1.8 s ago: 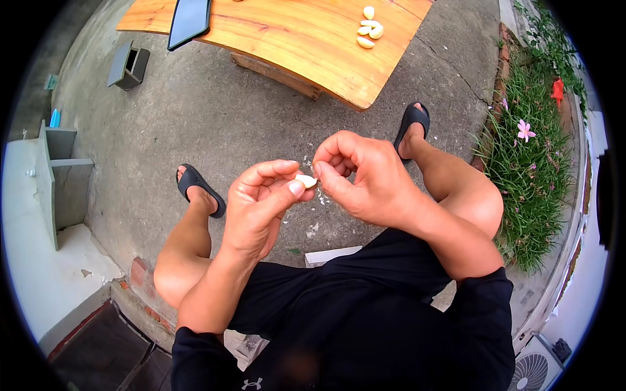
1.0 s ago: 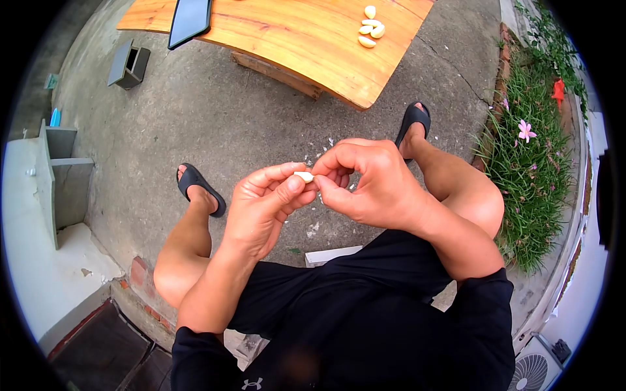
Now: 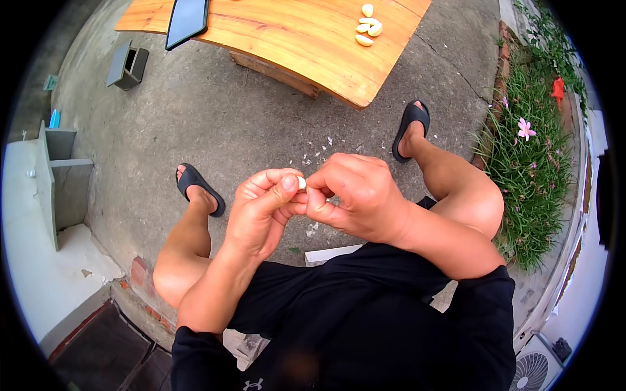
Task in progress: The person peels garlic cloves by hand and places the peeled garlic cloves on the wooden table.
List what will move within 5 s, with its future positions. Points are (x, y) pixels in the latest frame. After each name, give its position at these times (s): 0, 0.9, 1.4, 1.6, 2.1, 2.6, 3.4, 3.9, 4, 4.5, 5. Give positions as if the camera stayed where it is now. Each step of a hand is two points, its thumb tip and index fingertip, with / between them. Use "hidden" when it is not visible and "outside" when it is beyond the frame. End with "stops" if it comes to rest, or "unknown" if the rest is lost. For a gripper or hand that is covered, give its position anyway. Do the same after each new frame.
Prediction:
plump garlic clove: (300, 183) (302, 182) (302, 182) (303, 184) (302, 181) (287, 169) (393, 24) (386, 29) stops
small garlic clove: hidden hidden hidden hidden hidden hidden outside outside outside outside (217, 46)
left hand: (287, 177)/(298, 175) (286, 176)/(302, 168) (289, 180)/(304, 162) (294, 185)/(308, 162) (286, 181)/(302, 162) (271, 167)/(286, 167) (337, 328)/(375, 298) outside outside outside (202, 187)/(224, 155)
right hand: (312, 191)/(322, 187) (317, 185)/(320, 180) (317, 182)/(322, 177) (320, 180)/(323, 176) (325, 171)/(329, 164) (327, 171)/(329, 161) (400, 29)/(406, 23) (408, 15)/outside outside outside (215, 37)/(211, 18)

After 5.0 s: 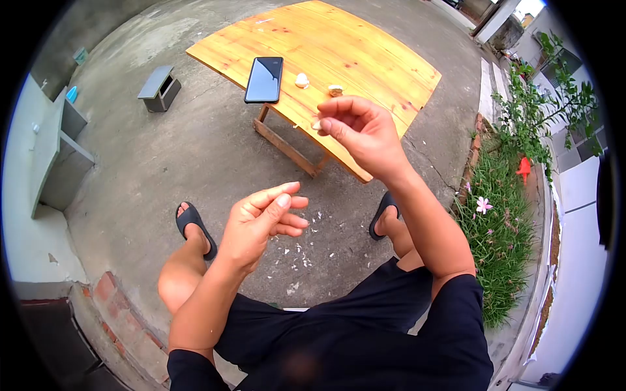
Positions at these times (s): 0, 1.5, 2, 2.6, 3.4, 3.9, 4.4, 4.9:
small garlic clove: (317, 125) (335, 216) (333, 225) (329, 218) (335, 218) (322, 218) (326, 214) (328, 221)
left hand: (283, 198)/(295, 186) (329, 218)/(334, 211) (322, 224)/(333, 219) (324, 224)/(327, 215) (328, 218)/(334, 209) (317, 214)/(324, 209) (319, 213)/(323, 210) (322, 219)/(326, 217)
right hand: (325, 123)/(321, 110) (343, 216)/(338, 217) (335, 227)/(336, 226) (339, 222)/(339, 217) (340, 222)/(346, 219) (346, 218)/(351, 215) (340, 222)/(340, 215) (338, 227)/(345, 224)

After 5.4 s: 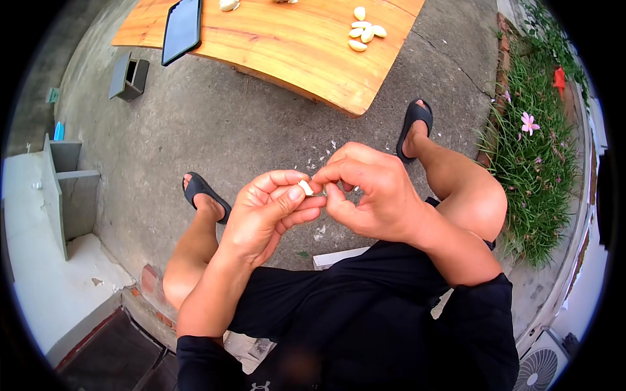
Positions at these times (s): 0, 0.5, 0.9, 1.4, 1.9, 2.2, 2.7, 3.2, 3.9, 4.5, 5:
small garlic clove: (305, 188) (305, 187) (309, 190) (311, 192) (301, 185) (307, 190) (312, 194) (314, 198) (305, 189) (314, 192) (306, 187)
left hand: (296, 188)/(305, 178) (299, 188)/(303, 176) (302, 191)/(308, 180) (302, 190)/(309, 180) (290, 181)/(301, 175) (294, 183)/(307, 178) (300, 189)/(312, 188) (304, 195)/(315, 192) (293, 191)/(302, 182) (300, 188)/(310, 188) (306, 197)/(304, 178)
right hand: (328, 190)/(328, 181) (322, 195)/(316, 181) (322, 198)/(327, 192) (329, 195)/(334, 189) (340, 178)/(337, 172) (328, 186)/(321, 175) (323, 194)/(330, 187) (326, 198)/(331, 189) (335, 177)/(332, 171) (318, 188)/(319, 190) (316, 185)/(315, 187)

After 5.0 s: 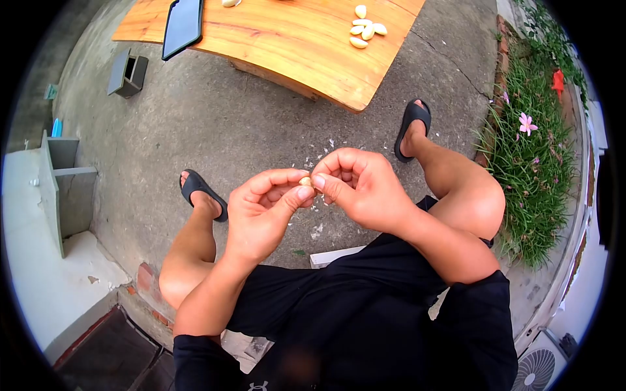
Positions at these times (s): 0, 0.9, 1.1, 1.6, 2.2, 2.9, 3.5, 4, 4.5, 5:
right hand: (315, 180)/(314, 183) (316, 186)/(315, 182) (319, 185)/(317, 177) (323, 191)/(326, 188) (321, 192)/(326, 187) (333, 178)/(328, 174) (318, 184)/(316, 184) stops

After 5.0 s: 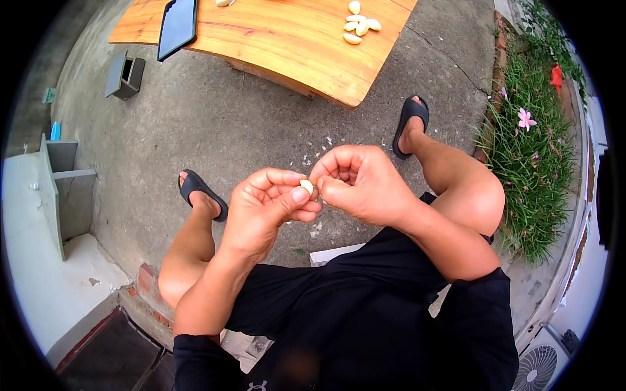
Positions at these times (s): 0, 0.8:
left hand: (302, 191)/(304, 180) (289, 181)/(299, 170)

